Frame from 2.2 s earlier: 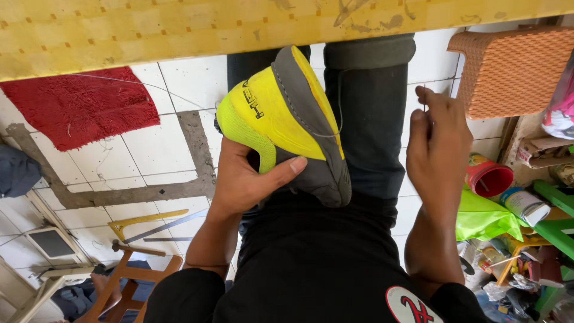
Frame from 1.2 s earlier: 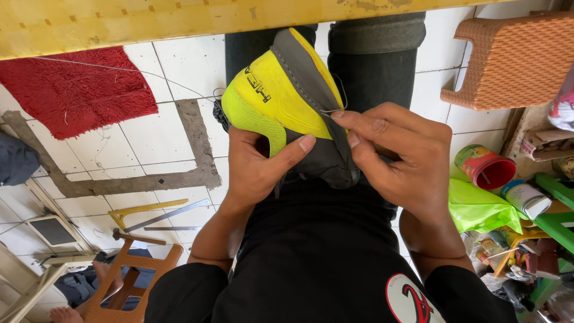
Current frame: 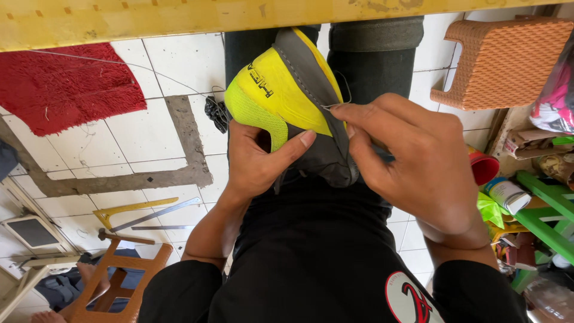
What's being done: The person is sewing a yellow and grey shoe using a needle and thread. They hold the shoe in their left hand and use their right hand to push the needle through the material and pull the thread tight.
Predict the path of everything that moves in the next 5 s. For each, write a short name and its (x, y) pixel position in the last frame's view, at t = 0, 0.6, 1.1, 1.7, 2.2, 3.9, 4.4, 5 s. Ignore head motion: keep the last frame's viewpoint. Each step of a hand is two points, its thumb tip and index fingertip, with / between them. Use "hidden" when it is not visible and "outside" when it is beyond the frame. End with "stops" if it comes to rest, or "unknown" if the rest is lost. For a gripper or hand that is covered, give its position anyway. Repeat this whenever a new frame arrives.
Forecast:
wooden-handled sewing awl: (377, 144) (369, 119) (365, 117) (362, 118) (369, 97) (381, 97) (381, 97) (385, 92)
thin grey sewing thread: (338, 104) (338, 104) (338, 104) (338, 104) (338, 104) (338, 104) (338, 104) (334, 90)
left hand: (312, 133)/(304, 108) (310, 111)/(300, 97) (306, 104)/(296, 91) (309, 99)/(301, 102) (311, 100)/(304, 99) (271, 116)/(280, 103) (274, 117)/(279, 102) (272, 124)/(262, 137)
right hand: (359, 121)/(334, 111) (346, 102)/(327, 99) (350, 100)/(326, 94) (340, 102)/(326, 95) (344, 92)/(336, 96) unknown

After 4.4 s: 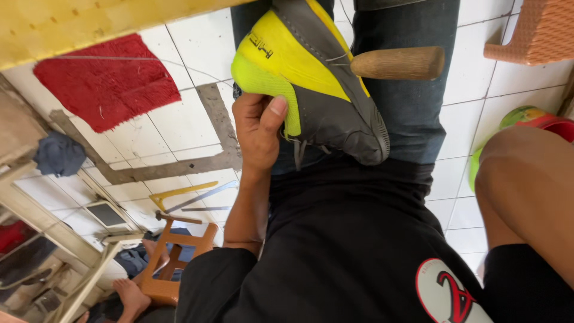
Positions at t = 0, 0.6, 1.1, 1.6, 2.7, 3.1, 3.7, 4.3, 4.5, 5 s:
wooden-handled sewing awl: (395, 64) (391, 57) hidden hidden (458, 79) hidden hidden hidden hidden hidden
thin grey sewing thread: (339, 59) (334, 61) (151, 81) (152, 81) (363, 58) (344, 58) (341, 57) (362, 43) (381, 40) (340, 60)
left hand: (277, 99)/(283, 82) (275, 107)/(266, 122) (274, 96)/(286, 95) (285, 98)/(271, 119) (272, 88)/(289, 94) (263, 90)/(280, 102) (252, 97)/(271, 101) (236, 101)/(249, 90) (192, 112)/(195, 94) (281, 84)/(295, 88)

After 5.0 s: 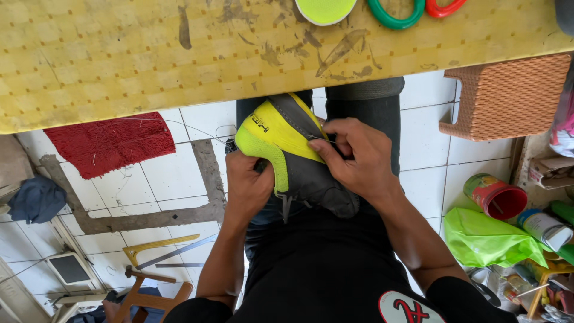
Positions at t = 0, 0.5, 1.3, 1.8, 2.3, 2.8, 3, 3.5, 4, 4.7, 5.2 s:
wooden-handled sewing awl: hidden hidden hidden hidden (369, 150) (369, 164) (359, 172) (357, 169) (352, 166) (353, 137) (350, 144)
left hand: (275, 149)/(286, 152) (214, 177)/(226, 196) (282, 151)/(293, 137) (285, 156)/(292, 147) (277, 158)/(291, 148) (307, 169)/(301, 145) (308, 168)/(300, 144) (308, 166)/(300, 139) (306, 162)/(299, 141) (308, 152)/(300, 143) (305, 148)/(297, 138)
right hand: (313, 142)/(326, 127) (314, 144)/(322, 141) (326, 146)/(330, 142) (327, 145)/(331, 140) (343, 129)/(356, 122) (354, 150)/(343, 136) (336, 153)/(324, 143) (336, 150)/(323, 139) (337, 148)/(322, 140) (328, 137)/(320, 139) (327, 139)/(328, 140)

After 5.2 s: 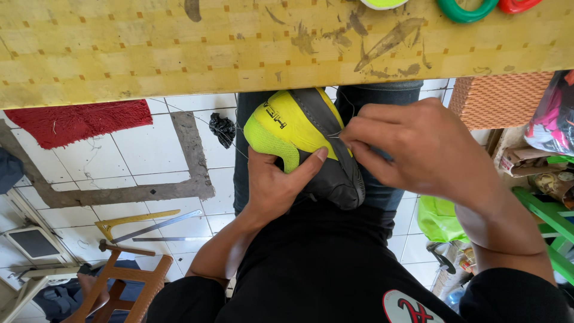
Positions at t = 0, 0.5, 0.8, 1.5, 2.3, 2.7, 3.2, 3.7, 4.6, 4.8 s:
yellow and grey shoe: (303, 145) (306, 150) (305, 151) (308, 153) (316, 150) (310, 149) (309, 149) (307, 150) (309, 152) (302, 148)
wooden-handled sewing awl: (377, 149) hidden hidden hidden hidden (385, 176) (413, 168) (437, 152) hidden hidden
thin grey sewing thread: (341, 131) (341, 131) (189, 121) (186, 127) (363, 121) (360, 143) (342, 142) (360, 128) (222, 152) (322, 138)
left hand: (323, 148)/(315, 137) (313, 162)/(308, 144) (275, 171)/(277, 170) (285, 155)/(305, 159) (298, 155)/(306, 143) (294, 149)/(305, 145) (285, 149)/(298, 152) (277, 161)/(272, 178) (204, 157)/(202, 169) (244, 164)/(241, 171)
right hand: (351, 141)/(352, 142) (341, 136)/(356, 139) (342, 140)/(365, 152) (355, 138)/(363, 149) (391, 118)/(394, 112) (403, 151)/(394, 154) (374, 168)/(364, 149) (408, 130)/(398, 116) (333, 162)/(351, 167) (329, 179)/(327, 153)

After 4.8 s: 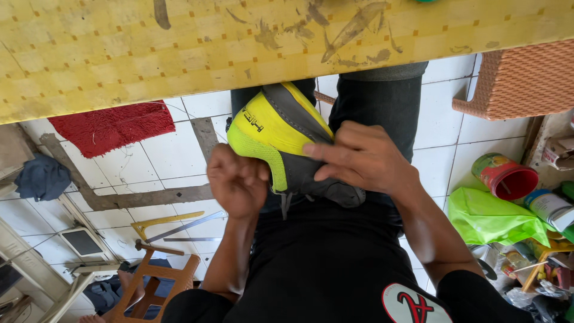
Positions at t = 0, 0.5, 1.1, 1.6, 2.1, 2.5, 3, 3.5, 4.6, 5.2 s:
wooden-handled sewing awl: hidden hidden hidden hidden (379, 172) (372, 162) (373, 160) hidden hidden hidden
thin grey sewing thread: (309, 133) (323, 137) (322, 136) (356, 111) (336, 116) (336, 116) (336, 116) (336, 116) (336, 116) (150, 148)
left hand: (235, 162)/(233, 169) (275, 150)/(290, 135) (277, 149)/(290, 135) (222, 150)/(224, 160) (310, 165)/(300, 151) (311, 164)/(299, 137) (312, 161)/(298, 132) (314, 156)/(304, 137) (309, 152)/(302, 150) (190, 153)/(188, 155)
right hand: (313, 173)/(306, 146) (307, 164)/(330, 134) (308, 161)/(331, 137) (414, 92)/(436, 84) (346, 150)/(341, 142) (344, 140)/(334, 132) (343, 139)/(333, 132) (349, 136)/(332, 133) (326, 124)/(339, 137) (333, 125)/(350, 144)

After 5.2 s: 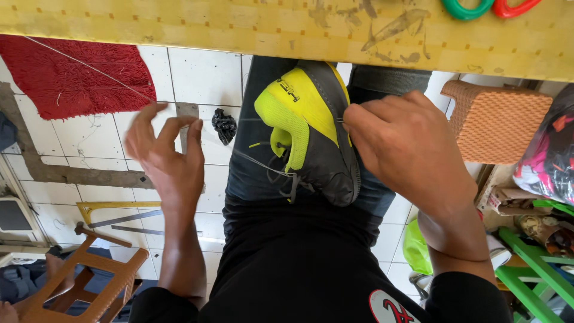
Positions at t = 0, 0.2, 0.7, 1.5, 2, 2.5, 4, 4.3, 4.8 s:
thin grey sewing thread: (161, 104) (210, 102) (267, 161) (233, 126) (228, 122) (364, 133) (344, 128) (249, 149) (233, 101)
left hand: (200, 121)/(198, 121) (251, 135)/(252, 130) (271, 142)/(276, 141) (300, 132)/(298, 146) (298, 125)/(303, 143) (291, 126)/(286, 152) (271, 141)/(259, 155) (208, 124)/(221, 130) (244, 145)/(244, 159)
right hand: (355, 117)/(368, 137) (352, 119)/(369, 137) (351, 125)/(363, 132) (348, 125)/(366, 123) (348, 120)/(353, 128) (421, 142)/(405, 151) (343, 145)/(362, 95) (329, 145)/(363, 152) (337, 163)/(326, 144)

